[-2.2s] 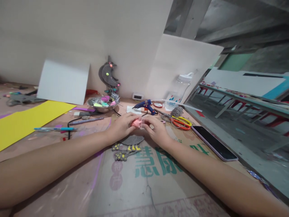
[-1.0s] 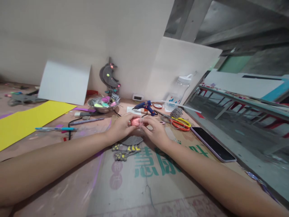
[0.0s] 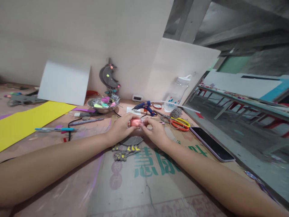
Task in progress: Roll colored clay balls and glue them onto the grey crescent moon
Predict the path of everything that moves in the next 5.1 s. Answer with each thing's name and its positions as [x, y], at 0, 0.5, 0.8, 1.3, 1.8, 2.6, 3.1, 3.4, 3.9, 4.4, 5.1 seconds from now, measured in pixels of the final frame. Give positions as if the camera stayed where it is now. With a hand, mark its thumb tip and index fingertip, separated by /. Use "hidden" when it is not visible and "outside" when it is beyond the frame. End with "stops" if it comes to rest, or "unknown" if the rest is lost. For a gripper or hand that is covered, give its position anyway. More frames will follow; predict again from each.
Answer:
bag of pink clay: [136, 122] [136, 120] [136, 122] [136, 121] [135, 124] [137, 122] [136, 121] [130, 119] [132, 121] [132, 120] [135, 120]
small pink clay piece: hidden hidden hidden hidden hidden hidden hidden [150, 116] [147, 120] [146, 120] [142, 123]
left hand: [137, 125]/[140, 119] [138, 123]/[139, 118] [138, 125]/[139, 120] [139, 124]/[141, 118] [137, 120]/[136, 121] [140, 126]/[142, 117] [139, 122]/[139, 116] [132, 121]/[133, 117] [136, 123]/[141, 117] [137, 123]/[138, 112] [139, 124]/[140, 115]
right hand: [141, 124]/[141, 125] [142, 123]/[139, 121] [141, 124]/[140, 124] [142, 123]/[140, 120] [142, 125]/[138, 122] [144, 123]/[141, 120] [143, 122]/[142, 123] [150, 116]/[148, 116] [148, 117]/[143, 118] [143, 120]/[145, 119] [141, 122]/[141, 124]

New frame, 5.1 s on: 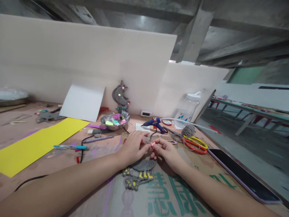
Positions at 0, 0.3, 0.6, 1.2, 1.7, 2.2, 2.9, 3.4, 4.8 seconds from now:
small pink clay piece: [153, 144] [152, 144] [151, 146] [151, 146] [153, 144] [154, 146] [156, 144] hidden [166, 163]
left hand: [149, 145]/[150, 135] [150, 147]/[151, 135] [152, 149]/[152, 141] [151, 147]/[152, 136] [150, 145]/[151, 137] [149, 145]/[150, 137] [148, 145]/[150, 137] [148, 145]/[150, 137] [146, 139]/[149, 133]
right hand: [152, 144]/[151, 144] [152, 144]/[151, 142] [151, 146]/[152, 148] [151, 146]/[150, 140] [151, 146]/[148, 140] [152, 144]/[154, 144] [154, 146]/[150, 142] [166, 148]/[167, 152] [163, 141]/[165, 142]

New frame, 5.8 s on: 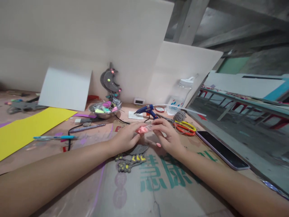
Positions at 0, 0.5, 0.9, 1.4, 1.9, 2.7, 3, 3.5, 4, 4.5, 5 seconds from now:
bag of pink clay: [143, 130] [141, 133] [140, 130] [140, 131] [138, 130] [147, 142] [151, 145] [149, 150] [149, 149] [150, 147] [150, 143]
left hand: [141, 134]/[148, 126] [140, 135]/[148, 128] [140, 134]/[148, 124] [145, 135]/[150, 127] [144, 131]/[146, 132] [147, 132]/[146, 135] [147, 134]/[147, 137] [145, 135]/[146, 138] [145, 135]/[145, 137] [145, 134]/[144, 136] [145, 131]/[144, 134]
right hand: [155, 131]/[148, 129] [148, 138]/[141, 134] [150, 136]/[141, 132] [149, 137]/[142, 131] [151, 130]/[150, 133] [156, 134]/[158, 137] [152, 131]/[154, 134] [149, 134]/[150, 136] [151, 133]/[151, 135] [152, 132]/[153, 134] [152, 129]/[154, 132]

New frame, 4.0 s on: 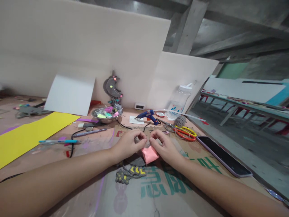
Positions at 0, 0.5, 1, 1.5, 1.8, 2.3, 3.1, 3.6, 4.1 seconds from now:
bag of pink clay: [149, 154] [151, 152] [150, 148] [152, 147] [151, 149] [152, 145] [151, 135] [117, 106] [97, 112]
small pink clay piece: [159, 151] [159, 151] [159, 151] [159, 151] [159, 151] [159, 151] [159, 151] [159, 151] [154, 137]
left hand: [145, 140]/[145, 142] [146, 139]/[144, 141] [145, 136]/[144, 139] [146, 136]/[144, 139] [145, 137]/[144, 140] [145, 136]/[142, 139] [149, 139]/[149, 138] [114, 106]/[113, 109] [99, 109]/[94, 111]
right hand: [151, 138]/[151, 140] [152, 137]/[153, 140] [152, 134]/[154, 137] [150, 135]/[151, 138] [150, 137]/[151, 140] [153, 133]/[155, 136] [159, 126]/[161, 131] [165, 154]/[155, 147] [155, 136]/[156, 137]

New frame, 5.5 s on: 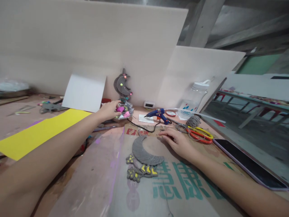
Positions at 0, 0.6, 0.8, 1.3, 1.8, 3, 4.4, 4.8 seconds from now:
bag of purple clay: [120, 109] [121, 111] [123, 104] [149, 126] [154, 134] [157, 138] [156, 141] [157, 142]
left hand: [121, 113]/[121, 105] [120, 116]/[123, 110] [123, 108]/[126, 100] [147, 131]/[149, 122] [151, 138]/[156, 129] [159, 150]/[158, 154] [160, 152]/[156, 157] [159, 153]/[158, 157]
right hand: [163, 136]/[159, 136] [163, 136]/[161, 137] [164, 133]/[161, 132] [165, 133]/[160, 136] [161, 138]/[164, 143] [156, 150]/[164, 154] [159, 148]/[164, 157] [156, 152]/[165, 156]

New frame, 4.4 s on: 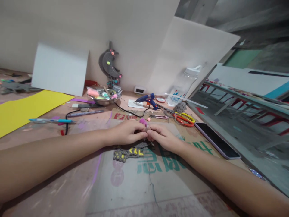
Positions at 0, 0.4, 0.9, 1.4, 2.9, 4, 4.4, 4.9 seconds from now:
bag of purple clay: [144, 123] [144, 124] [145, 127] [144, 126] [143, 124] [142, 126] [134, 113] [133, 113]
left hand: [147, 134]/[144, 138] [147, 134]/[145, 139] [142, 126]/[136, 131] [148, 136]/[150, 114] [147, 131]/[148, 126] [145, 127]/[143, 129] [138, 112]/[136, 117] [136, 109]/[134, 114]
right hand: [146, 130]/[151, 139] [143, 134]/[151, 137] [146, 126]/[152, 139] [151, 122]/[157, 121] [149, 125]/[145, 124] [150, 126]/[145, 126] [159, 113]/[159, 115] [157, 114]/[156, 111]

